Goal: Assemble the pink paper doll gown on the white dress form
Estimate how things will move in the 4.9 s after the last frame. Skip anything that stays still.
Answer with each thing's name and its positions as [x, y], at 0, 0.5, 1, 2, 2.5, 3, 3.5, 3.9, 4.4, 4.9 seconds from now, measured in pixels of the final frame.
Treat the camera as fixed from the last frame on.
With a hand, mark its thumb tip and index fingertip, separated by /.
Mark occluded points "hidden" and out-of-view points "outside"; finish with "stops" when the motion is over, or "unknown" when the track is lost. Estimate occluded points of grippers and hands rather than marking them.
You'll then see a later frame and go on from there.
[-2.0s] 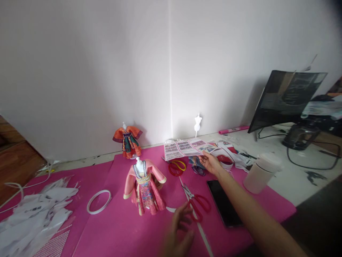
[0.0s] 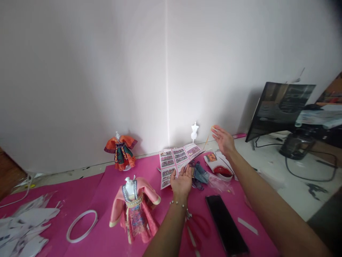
pink printed instruction sheet: [178, 161] [184, 167] [181, 173] stops
yellow ribbon: [208, 138] [223, 124] [192, 179] outside [148, 239] [151, 238] [126, 221] [147, 222] [144, 212] [140, 203]
left hand: [176, 169]/[182, 165] [190, 175]/[195, 175] [188, 201]/[199, 194] outside outside outside/[160, 249] [103, 247]/[104, 246] [125, 248]/[126, 254] [119, 226]/[120, 232] [116, 219]/[119, 221]
right hand: [216, 130]/[215, 127] [248, 102]/[238, 96] [242, 145]/[217, 133] outside [166, 239]/[168, 246] [156, 236]/[150, 246] [159, 214]/[156, 214] [159, 219]/[156, 215] [156, 211]/[155, 213] [152, 202]/[154, 205]

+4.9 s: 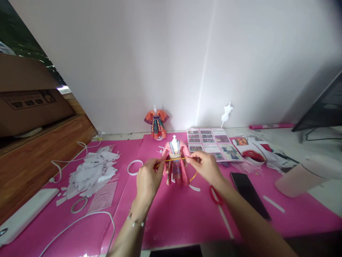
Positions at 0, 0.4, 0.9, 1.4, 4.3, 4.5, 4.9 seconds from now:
yellow ribbon: [176, 159] [176, 157] [177, 157] [179, 127] [184, 161] stops
left hand: [162, 162]/[163, 165] [164, 161]/[165, 161] [165, 157]/[164, 164] [162, 136]/[162, 137] [177, 145]/[176, 146] [177, 150]/[173, 150] unknown
right hand: [188, 158]/[189, 161] [187, 156]/[189, 159] [192, 157]/[192, 155] [193, 127]/[192, 129] [188, 162]/[185, 164] [184, 165]/[183, 166] [186, 166]/[183, 166]

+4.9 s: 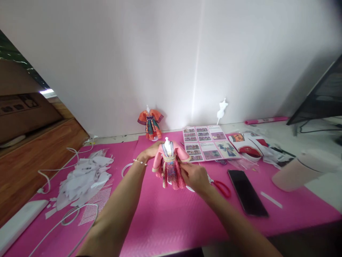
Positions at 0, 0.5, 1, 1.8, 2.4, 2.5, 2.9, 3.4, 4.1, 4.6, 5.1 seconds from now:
yellow ribbon: [180, 163] [186, 187] [186, 185] [173, 172] [172, 173] [172, 172] [169, 172] [171, 177] [169, 179] [169, 179] [182, 163]
right hand: [182, 168]/[179, 168] [183, 163]/[180, 152] [178, 158]/[180, 164] [169, 173]/[167, 170] [161, 186]/[159, 177] [159, 186]/[158, 176] [149, 185]/[149, 187] [157, 183]/[161, 189] [166, 184]/[166, 190] [167, 184]/[168, 191] [178, 163]/[178, 166]

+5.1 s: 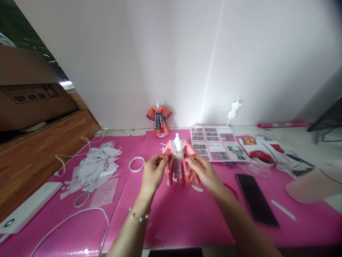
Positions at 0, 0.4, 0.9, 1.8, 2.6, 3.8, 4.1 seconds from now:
yellow ribbon: [190, 161] [188, 163] [187, 159] [185, 155] stops
left hand: [170, 156]/[168, 163] [170, 155]/[168, 160] [169, 152]/[169, 157] [165, 155]/[166, 157] [169, 152]/[170, 156] [171, 152]/[171, 156] [172, 152]/[173, 157]
right hand: [186, 160]/[186, 163] [189, 152]/[185, 157] [187, 150]/[184, 155] [185, 154]/[183, 151] [180, 159]/[181, 154] [179, 155]/[182, 157] [178, 155]/[181, 156]

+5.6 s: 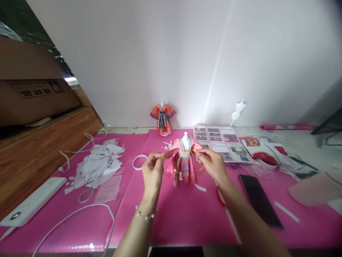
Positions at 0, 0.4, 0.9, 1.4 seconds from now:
left hand: [164, 155]/[163, 159] [167, 154]/[166, 160] [171, 156]/[171, 162] [178, 160]/[178, 166]

